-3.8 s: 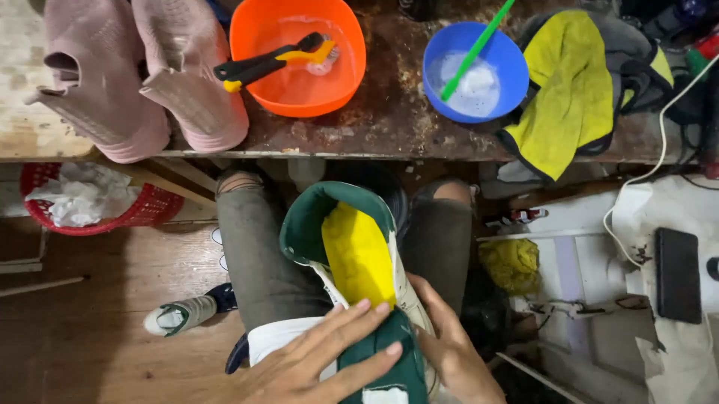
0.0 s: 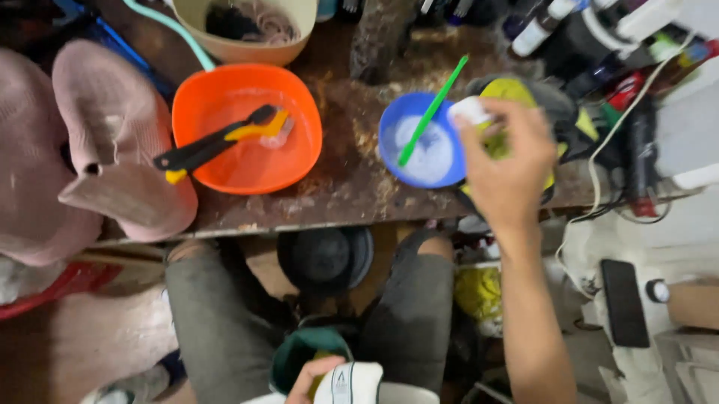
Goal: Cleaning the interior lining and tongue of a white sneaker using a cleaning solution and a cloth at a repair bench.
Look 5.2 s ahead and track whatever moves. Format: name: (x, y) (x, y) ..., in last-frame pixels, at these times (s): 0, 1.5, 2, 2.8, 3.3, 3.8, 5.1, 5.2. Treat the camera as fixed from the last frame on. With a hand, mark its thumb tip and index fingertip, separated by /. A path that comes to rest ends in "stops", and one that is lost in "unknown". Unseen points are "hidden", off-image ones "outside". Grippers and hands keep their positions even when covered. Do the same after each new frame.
white sneaker with green lining: (326, 373) (321, 386) (337, 398) outside (354, 394) (350, 400) outside outside
small white cleaning cloth: (470, 111) (358, 247) (389, 381) (403, 389) (397, 400) (396, 396) (424, 389) outside
left hand: (339, 384)/(343, 361) outside/(329, 357) (360, 403)/(364, 382) outside outside/(395, 403) outside/(389, 402) outside outside
right hand: (460, 116)/(476, 109) (360, 252)/(359, 246) (392, 381)/(380, 378) outside/(395, 394) outside/(388, 402) outside/(391, 396) (439, 382)/(423, 388) outside

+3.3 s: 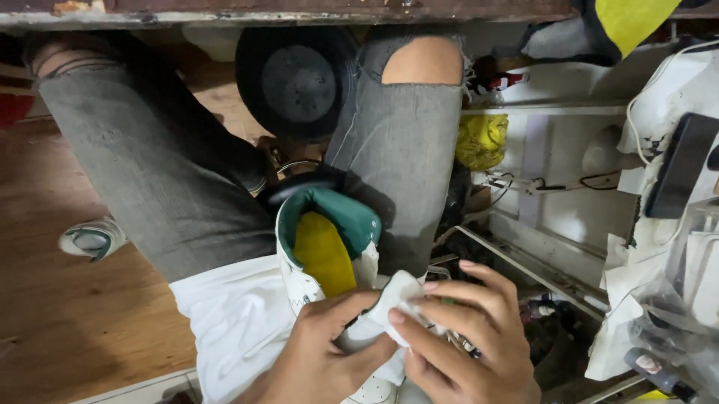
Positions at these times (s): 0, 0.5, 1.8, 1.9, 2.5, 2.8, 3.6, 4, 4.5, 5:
white sneaker with green lining: (343, 294) (337, 297) (339, 304) (338, 304) (338, 300) (337, 298) (337, 306) (332, 304) (331, 302) (336, 311)
small white cleaning cloth: (404, 314) (403, 307) (445, 302) (419, 330) (385, 312) (377, 319) (401, 309) (400, 335) (389, 334) (390, 346)
left hand: (396, 330)/(399, 308) (392, 344)/(390, 302) (386, 346)/(387, 311) (384, 344)/(385, 309) (384, 345)/(384, 301) (377, 347)/(381, 298) (378, 344)/(380, 302) (385, 343)/(374, 308) (379, 338)/(367, 313) (391, 350)/(395, 340)
right hand: (406, 324)/(391, 318) (405, 317)/(396, 309) (469, 295)/(444, 302) (426, 342)/(433, 325) (394, 328)/(387, 322) (379, 336)/(374, 333) (414, 316)/(396, 313) (407, 354)/(394, 338) (398, 348)/(388, 338) (398, 350)/(387, 337)

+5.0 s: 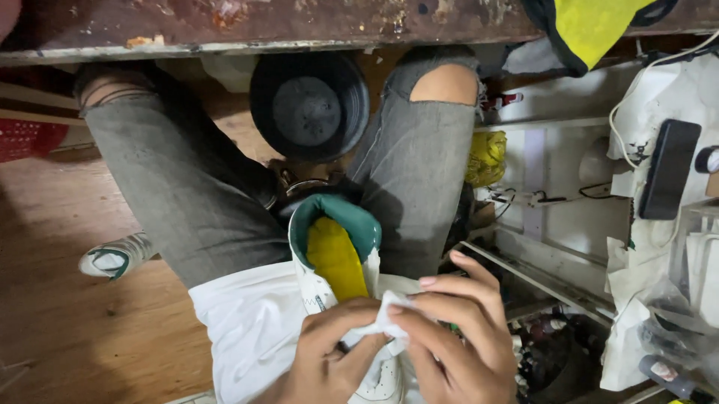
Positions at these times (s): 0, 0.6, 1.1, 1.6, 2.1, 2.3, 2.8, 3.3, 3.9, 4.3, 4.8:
small white cleaning cloth: (392, 314) (405, 311) (440, 296) (405, 299) (389, 324) (388, 325) (389, 313) (379, 323) (375, 323) (372, 326) (387, 307)
left hand: (395, 329)/(398, 319) (384, 322)/(387, 314) (382, 317)/(386, 308) (382, 324)/(388, 315) (381, 323)/(388, 309) (377, 320)/(387, 316) (375, 320)/(374, 315) (374, 320)/(372, 318) (375, 319)/(368, 319) (375, 319)/(377, 307) (366, 318)/(370, 319)
right hand: (399, 318)/(390, 306) (413, 322)/(407, 306) (449, 300)/(445, 294) (419, 304)/(409, 297) (385, 324)/(395, 321) (387, 323)/(388, 327) (393, 320)/(400, 315) (389, 327)/(387, 328) (378, 326)/(377, 327) (370, 319)/(374, 330) (388, 309)/(391, 304)

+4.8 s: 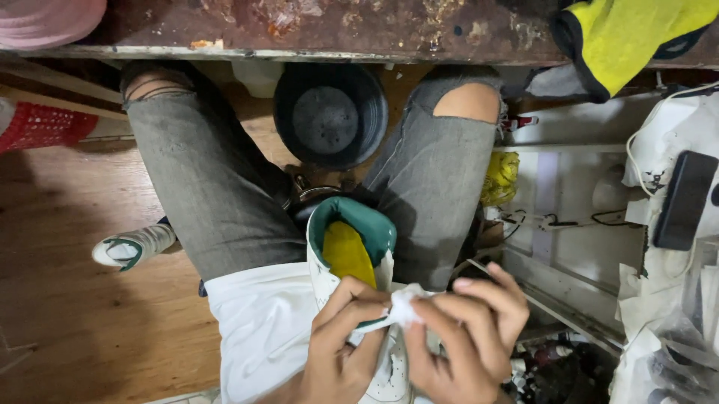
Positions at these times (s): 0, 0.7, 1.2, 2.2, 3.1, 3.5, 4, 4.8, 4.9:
white sneaker with green lining: (356, 292) (368, 296) (365, 297) (364, 301) stops
small white cleaning cloth: (407, 305) (474, 272) (431, 297) (410, 306) (425, 320) (418, 312) (413, 313) (410, 321) (422, 307)
left hand: (383, 316)/(388, 317) (409, 313)/(392, 300) (405, 324)/(404, 293) (402, 334)/(407, 335) (406, 333)/(406, 342) (404, 328)/(399, 340) (403, 332)/(409, 332) (402, 332)/(416, 326) (407, 334)/(405, 340)
right hand: (407, 308)/(411, 303) (481, 267)/(485, 270) (438, 303)/(430, 305) (411, 312)/(416, 315) (432, 334)/(421, 332) (433, 332)/(423, 322) (398, 328)/(405, 336) (404, 335)/(401, 339) (427, 316)/(421, 323)

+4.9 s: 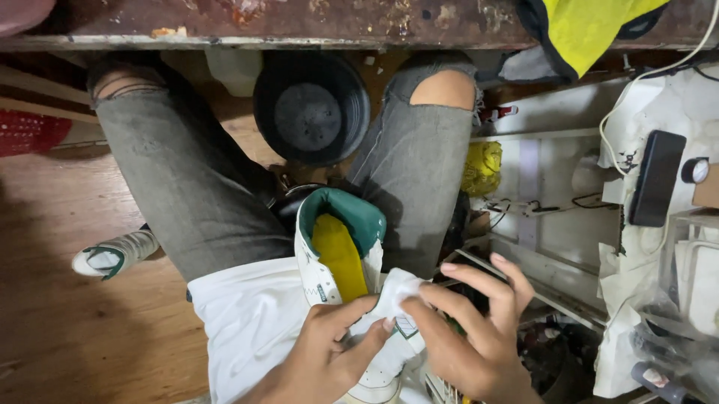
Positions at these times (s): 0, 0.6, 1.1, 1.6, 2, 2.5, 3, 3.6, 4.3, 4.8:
small white cleaning cloth: (404, 292) (395, 300) (391, 313) (402, 296) (390, 302) (391, 295) (388, 304) (405, 291) (398, 294) (396, 315)
left hand: (392, 321)/(391, 327) (384, 320)/(399, 322) (380, 320)/(400, 316) (385, 317)/(392, 329) (379, 317)/(403, 296) (378, 318)/(399, 308) (379, 320)/(396, 319) (382, 318)/(397, 324) (384, 321)/(401, 318) (384, 322)/(405, 315)
right hand: (409, 300)/(404, 308) (397, 311)/(398, 303) (386, 327)/(386, 321) (412, 302)/(406, 305) (396, 302)/(398, 299) (399, 296)/(400, 295) (393, 325)/(387, 316) (419, 302)/(410, 306) (417, 301)/(408, 304) (412, 328)/(410, 331)

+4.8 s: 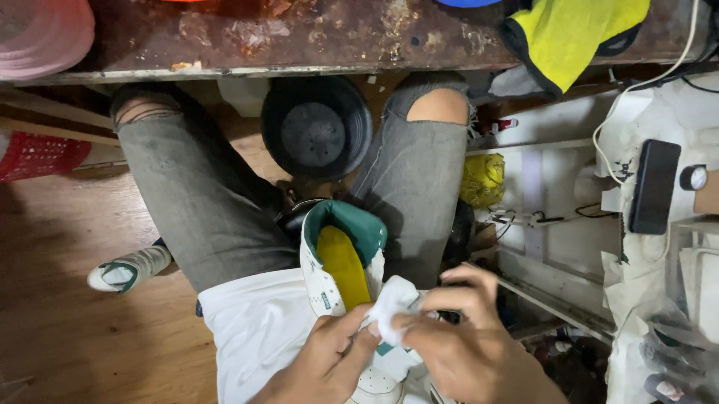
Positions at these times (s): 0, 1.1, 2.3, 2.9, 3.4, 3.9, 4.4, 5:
small white cleaning cloth: (392, 319) (393, 313) (395, 312) (397, 301) (389, 298) (385, 309) (383, 305) (383, 313)
left hand: (381, 326)/(402, 320) (385, 326)/(394, 338) (383, 322)/(408, 298) (379, 321)/(399, 292) (380, 323)/(392, 329) (375, 319)/(392, 318) (379, 321)/(381, 342) (379, 325)/(383, 339)
right hand: (408, 332)/(405, 332) (419, 371)/(416, 349) (421, 314)/(425, 339) (424, 319)/(420, 316) (419, 297)/(416, 315) (398, 343)/(392, 334) (396, 317)/(399, 319) (401, 341)/(392, 339)

